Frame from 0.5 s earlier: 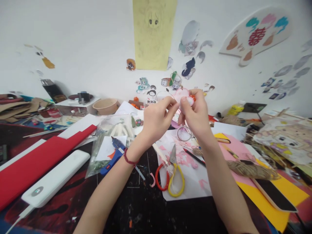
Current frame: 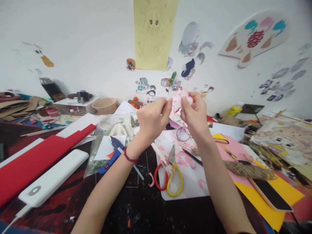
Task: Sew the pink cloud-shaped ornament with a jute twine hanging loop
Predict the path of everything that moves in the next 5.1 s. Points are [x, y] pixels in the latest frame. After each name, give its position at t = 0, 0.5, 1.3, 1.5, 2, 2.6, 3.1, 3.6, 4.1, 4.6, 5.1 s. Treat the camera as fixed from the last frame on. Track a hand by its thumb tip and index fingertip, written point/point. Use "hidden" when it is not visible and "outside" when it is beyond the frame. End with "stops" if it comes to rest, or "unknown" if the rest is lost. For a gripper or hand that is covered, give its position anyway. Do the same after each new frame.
pink cloud ornament with twine loop: [179, 99] [176, 102] [178, 101] [182, 99] [187, 97] [191, 94] [186, 94] [187, 94] [183, 92] stops
thin metal wire: [134, 113] [131, 114] [132, 113] [135, 114] [139, 113] [144, 104] [142, 99] [145, 101] [144, 111] [146, 117] [146, 124]
left hand: [172, 100]/[166, 111] [168, 97]/[165, 96] [169, 100]/[167, 103] [173, 104]/[170, 106] [179, 107]/[176, 107] [182, 107]/[178, 115] [181, 107]/[178, 117] [176, 99]/[174, 108] [175, 100]/[173, 108] [177, 102]/[175, 111] [178, 102]/[175, 111]
right hand: [181, 95]/[184, 97] [178, 96]/[182, 98] [179, 97]/[184, 98] [182, 94]/[187, 96] [187, 91]/[192, 95] [196, 90]/[195, 90] [191, 94]/[193, 95] [191, 94]/[192, 92] [178, 104]/[179, 105] stops

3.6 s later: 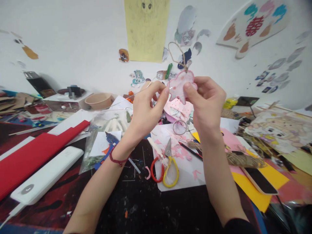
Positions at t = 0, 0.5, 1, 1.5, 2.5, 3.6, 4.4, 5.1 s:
pink cloud ornament with twine loop: [181, 85] [177, 83] [177, 81] [177, 80] [178, 79] [176, 80] [176, 83] [178, 82]
thin metal wire: [136, 93] [136, 104] [139, 111] [138, 118] [142, 128] [156, 145] [155, 137] [150, 115]
left hand: [170, 91]/[168, 100] [168, 92]/[166, 100] [171, 94]/[169, 103] [171, 93]/[168, 103] [171, 95]/[169, 102] [174, 95]/[169, 102] [175, 95]/[169, 105] [171, 93]/[166, 100]
right hand: [185, 84]/[187, 83] [172, 96]/[173, 97] [173, 96]/[174, 94] [173, 95]/[172, 95] [174, 95]/[173, 95] [172, 94]/[177, 106] [176, 97]/[174, 107] [170, 97]/[175, 100]

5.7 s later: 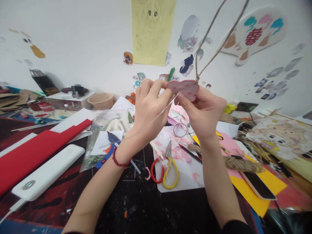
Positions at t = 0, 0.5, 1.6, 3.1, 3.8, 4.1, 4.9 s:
thin metal wire: [152, 121] [155, 134] [137, 126] [126, 114] [126, 111] [123, 111] [122, 109]
left hand: [174, 97]/[175, 96] [173, 98]/[174, 97] [175, 97]/[168, 106] [172, 102]/[173, 99] [174, 101]/[173, 98] [173, 100]/[172, 95] [171, 99]/[170, 103]
right hand: [179, 96]/[178, 97] [179, 97]/[176, 92] [173, 99]/[176, 106] [178, 95]/[178, 100] [182, 96]/[179, 88] [180, 94]/[181, 94] [173, 99]/[179, 96]

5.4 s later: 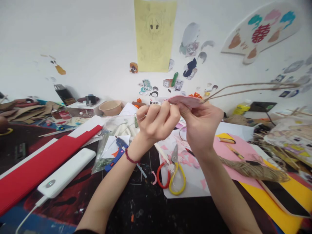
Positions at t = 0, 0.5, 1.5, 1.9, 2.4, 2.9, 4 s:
pink cloud ornament with twine loop: [185, 101] [190, 100] [184, 105] [194, 92] [188, 94] [186, 96] [182, 100]
thin metal wire: [129, 118] [130, 124] [130, 119] [129, 99] [125, 95] [115, 86] [118, 83]
left hand: [175, 108]/[175, 111] [177, 110]/[179, 111] [172, 110]/[178, 108] [181, 102]/[178, 102] [178, 98]/[171, 105] [174, 100]/[172, 109] [169, 103]/[170, 110]
right hand: [176, 103]/[173, 99] [182, 102]/[178, 98] [175, 104]/[172, 103] [184, 95]/[184, 102] [177, 103]/[179, 105] [175, 104]/[178, 112] [171, 107]/[186, 124]

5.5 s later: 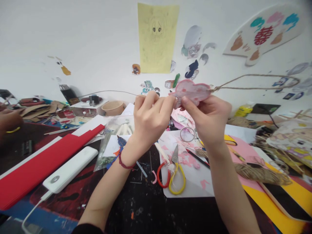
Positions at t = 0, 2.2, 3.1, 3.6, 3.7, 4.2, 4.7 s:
pink cloud ornament with twine loop: [193, 92] [178, 134] [195, 97] [189, 95] [188, 96] [184, 97] [184, 97]
thin metal wire: [124, 92] [138, 103] [119, 89] [114, 84] [115, 84] [129, 98] [133, 97]
left hand: [174, 101]/[174, 105] [188, 118]/[188, 119] [174, 101]/[174, 105] [172, 102]/[168, 115] [172, 102]/[169, 114] [172, 102]/[172, 112] [171, 103]/[171, 111]
right hand: [181, 98]/[184, 105] [186, 127]/[180, 127] [181, 101]/[182, 104] [175, 103]/[179, 110] [174, 102]/[179, 112] [177, 102]/[180, 114] [177, 102]/[181, 114]

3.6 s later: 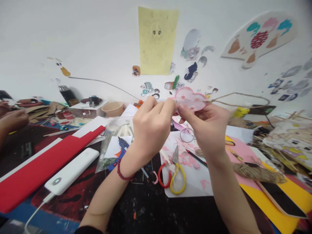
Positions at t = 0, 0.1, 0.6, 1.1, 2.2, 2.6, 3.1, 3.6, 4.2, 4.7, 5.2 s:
pink cloud ornament with twine loop: [191, 99] [190, 100] [186, 101] [185, 101] [189, 97] [189, 99] [189, 99] [190, 101] [188, 106] [187, 104] [186, 103]
thin metal wire: [119, 88] [120, 89] [133, 101] [136, 100] [137, 102] [139, 105] [139, 104] [139, 107] [141, 98] [140, 106] [140, 104]
left hand: [174, 106]/[170, 118] [174, 105]/[172, 117] [174, 105]/[174, 115] [173, 106]/[173, 113] [179, 106]/[175, 109] [176, 106]/[174, 111] [175, 106]/[176, 112] [175, 105]/[176, 110] [174, 111]/[174, 116] [175, 109]/[175, 115] [173, 108]/[175, 113]
right hand: [177, 106]/[181, 113] [177, 106]/[181, 114] [178, 105]/[182, 117] [179, 105]/[182, 116] [180, 103]/[182, 110] [178, 105]/[182, 111] [179, 105]/[180, 110] [178, 110]/[179, 106] [181, 113]/[188, 120] [181, 112]/[186, 120] [179, 111]/[183, 118]

